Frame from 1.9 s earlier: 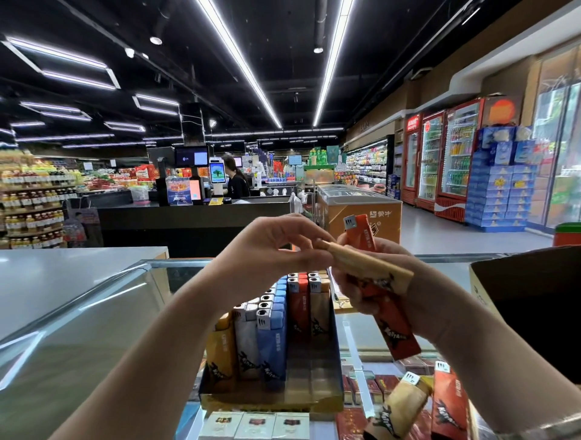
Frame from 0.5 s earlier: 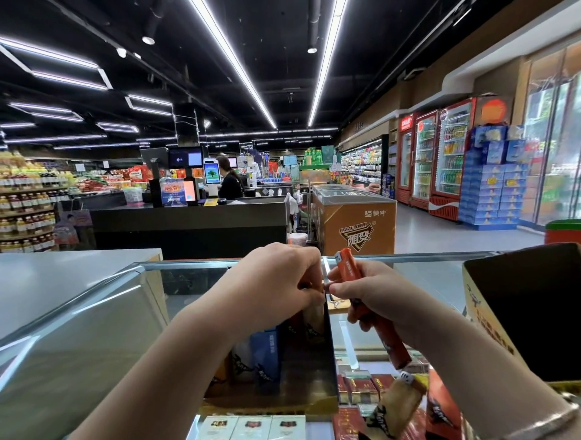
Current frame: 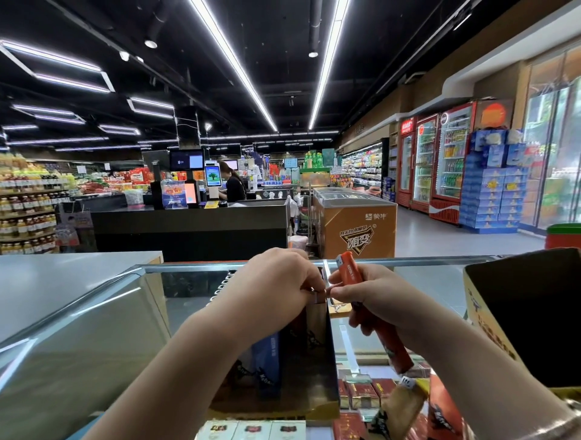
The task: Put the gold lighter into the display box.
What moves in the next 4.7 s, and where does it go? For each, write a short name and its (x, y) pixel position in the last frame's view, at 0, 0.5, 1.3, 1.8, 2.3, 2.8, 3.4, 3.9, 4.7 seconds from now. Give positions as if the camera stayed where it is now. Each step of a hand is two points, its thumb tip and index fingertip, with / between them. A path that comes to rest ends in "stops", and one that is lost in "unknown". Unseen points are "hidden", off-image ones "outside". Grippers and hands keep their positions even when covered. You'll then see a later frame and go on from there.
red lighter: (353, 283) (357, 274) (298, 262) (295, 317) (294, 316) (294, 319) (294, 322) hidden hidden
red lighter: (391, 343) (397, 335) (406, 338) (405, 346) (400, 341) (354, 289) (318, 270) (299, 310) (295, 322)
left hand: (320, 291)/(334, 289) (321, 285)/(330, 274) (295, 242)/(303, 231) (306, 292)/(313, 290) (304, 291)/(302, 285) (366, 287)/(340, 281) (337, 290)/(333, 248) (309, 301)/(324, 291) (306, 309)/(314, 290)
right hand: (325, 294)/(325, 284) (326, 280)/(324, 274) (332, 279)/(329, 279) (324, 286)/(320, 285) (327, 275)/(323, 277) (414, 201)/(342, 214) (334, 267)/(324, 263) (322, 320)/(308, 263) (327, 323)/(315, 281)

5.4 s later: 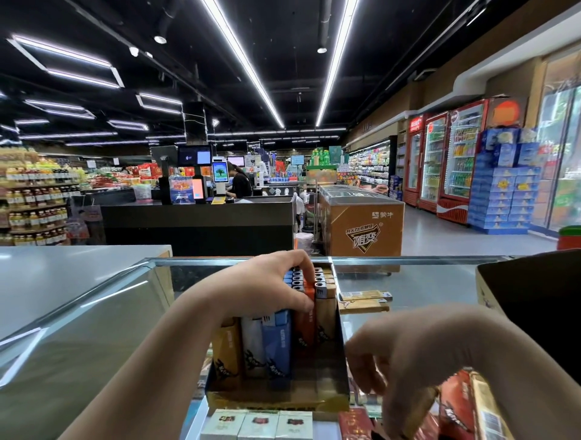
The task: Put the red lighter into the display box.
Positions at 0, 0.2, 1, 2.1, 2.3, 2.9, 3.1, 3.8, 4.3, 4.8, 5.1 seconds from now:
gold lighter: (415, 413) (415, 413) (394, 415) (369, 309) (369, 302) (360, 302) (358, 274) (366, 257) (363, 279) (320, 255) (323, 283)
gold lighter: (363, 307) (363, 307) (363, 307) (363, 307) (362, 302) (358, 289) (357, 285) (375, 277) (380, 294) (376, 283) (359, 300)
gold lighter: (365, 296) (365, 296) (365, 296) (365, 296) (366, 294) (369, 287) (370, 284) (386, 271) (389, 290) (387, 281) (369, 297)
left hand: (318, 304)/(321, 282) (315, 303)/(318, 283) (315, 302)/(318, 281) (316, 300)/(317, 282) (316, 299)/(317, 282) (316, 298)/(317, 281) (318, 299)/(317, 281) (368, 267)/(370, 253) (349, 290)/(374, 270) (343, 238)/(325, 223) (351, 273)/(338, 261)
right hand: (376, 429)/(360, 393) (374, 391)/(365, 369) (369, 399)/(371, 372) (358, 321)/(363, 314) (367, 321)/(367, 310) (367, 319)/(358, 305) (347, 289)/(347, 277) (346, 221)/(332, 242) (337, 248)/(334, 270) (344, 262)/(345, 267) (329, 289)/(330, 294)

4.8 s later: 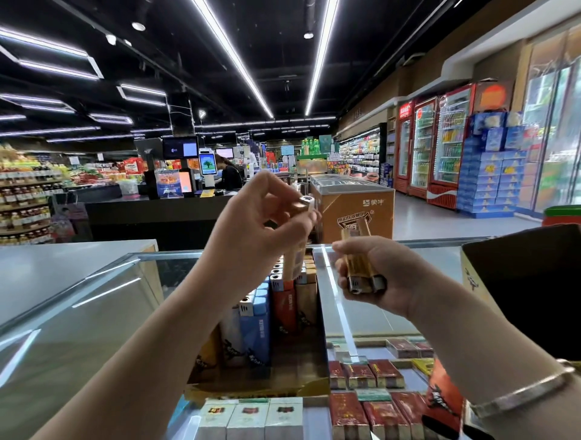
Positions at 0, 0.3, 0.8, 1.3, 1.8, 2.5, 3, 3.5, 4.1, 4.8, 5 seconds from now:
gold lighter: (296, 239) (302, 268) (307, 295) (308, 306) (307, 310) (307, 310) hidden hidden hidden hidden hidden
gold lighter: (358, 266) (342, 285) (340, 282) (341, 278) (338, 248) (306, 215) (295, 302) (306, 312) stops
gold lighter: (371, 265) (354, 281) (353, 279) (354, 277) (368, 250) (364, 246) (360, 260) (358, 259) (354, 250) (323, 216) (313, 277)
left hand: (322, 221)/(303, 205) (332, 256)/(319, 246) (339, 287)/(315, 263) (315, 283)/(326, 278) (332, 272)/(334, 252) (307, 196)/(309, 190) (320, 270)/(322, 263) (312, 279)/(326, 272) (334, 274)/(330, 265) (313, 216)/(321, 193) (324, 258)/(327, 236)
right hand: (328, 247)/(329, 252) (313, 276)/(315, 280) (313, 275)/(311, 281) (314, 274)/(314, 276) (328, 247)/(319, 252) (326, 232)/(316, 240) (320, 251)/(316, 255) (318, 250)/(316, 255) (346, 211)/(322, 257) (351, 212)/(324, 249) (339, 225)/(321, 259)

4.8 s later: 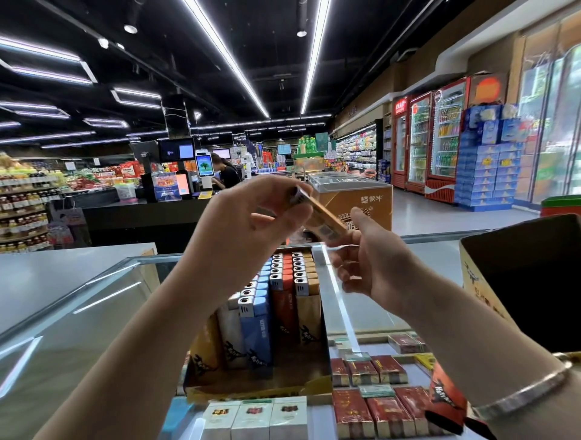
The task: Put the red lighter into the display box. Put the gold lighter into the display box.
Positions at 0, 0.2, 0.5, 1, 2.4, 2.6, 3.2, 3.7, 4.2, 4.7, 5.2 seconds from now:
gold lighter: (321, 214) (313, 275) (303, 304) (317, 313) (310, 327) stops
red lighter: (446, 397) (446, 397) (446, 397) (446, 397) (446, 397) (446, 397) (446, 397) (446, 397) (416, 393) (407, 308) (391, 333)
gold lighter: hidden hidden hidden hidden hidden hidden hidden (469, 414) (469, 414) (438, 376) hidden
left hand: (311, 214)/(318, 190) (323, 256)/(325, 234) (320, 288)/(338, 266) (332, 294)/(333, 283) (336, 307)/(326, 274) (335, 313)/(321, 282) (321, 297)/(320, 279) (336, 296)/(338, 286) (339, 295)/(342, 294) (339, 292)/(344, 289) (338, 291)/(344, 288)
right hand: (349, 209)/(323, 247) (338, 222)/(320, 257) (334, 224)/(317, 260) (334, 222)/(316, 259) (330, 227)/(316, 260) (329, 225)/(315, 259) (321, 237)/(319, 261) (426, 348)/(438, 340) (388, 370)/(405, 346) (392, 311)/(408, 314) (404, 339)/(399, 300)

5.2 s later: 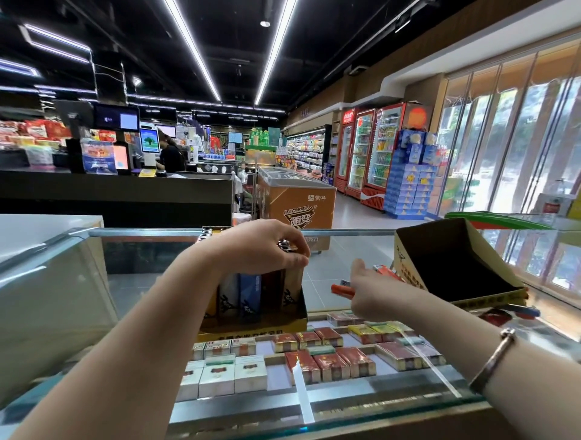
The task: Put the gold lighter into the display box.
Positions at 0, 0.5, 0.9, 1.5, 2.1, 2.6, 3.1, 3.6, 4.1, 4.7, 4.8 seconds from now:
red lighter: (347, 291) (363, 266) (341, 256) (316, 224) (292, 238) (276, 275) (279, 274) (293, 271) stops
gold lighter: hidden hidden hidden (324, 218) (320, 235) (309, 243) (312, 240) (320, 227) (310, 218) (300, 281) (299, 281)
red lighter: (388, 274) (368, 264) (353, 255) (334, 226) (331, 240) (322, 248) (325, 244) (340, 232) (347, 227) (337, 238) (337, 238)
left hand: (313, 258)/(317, 257) (312, 259)/(316, 254) (313, 262)/(314, 252) (313, 207)/(299, 208) (290, 220)/(287, 219) (279, 250)/(282, 244) (282, 248)/(282, 254) (308, 232)/(325, 209) (304, 219)/(306, 201) (308, 275)/(312, 262) (309, 274)/(314, 262)
right hand: (352, 300)/(349, 273) (372, 273)/(371, 272) (338, 276)/(336, 253) (303, 232)/(300, 226) (298, 240)/(298, 236) (291, 249)/(288, 248) (296, 257)/(285, 238) (321, 253)/(302, 235) (318, 230)/(319, 226) (305, 244)/(301, 236) (305, 245)/(300, 235)

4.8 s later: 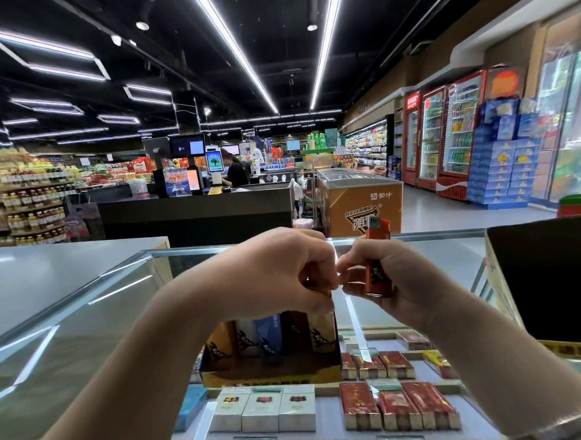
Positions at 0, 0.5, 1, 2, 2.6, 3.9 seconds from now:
red lighter: (379, 257) (375, 259) (373, 258) (280, 240) (292, 314) (295, 321)
left hand: (339, 308)/(342, 294) (339, 305)/(340, 293) (357, 303)/(334, 289) (289, 217)/(294, 206) (310, 292)/(313, 280) (247, 256)/(238, 255)
right hand: (339, 266)/(335, 253) (336, 271)/(336, 258) (334, 265)/(342, 255) (304, 266)/(307, 253) (307, 268)/(303, 261) (329, 332)/(309, 294)

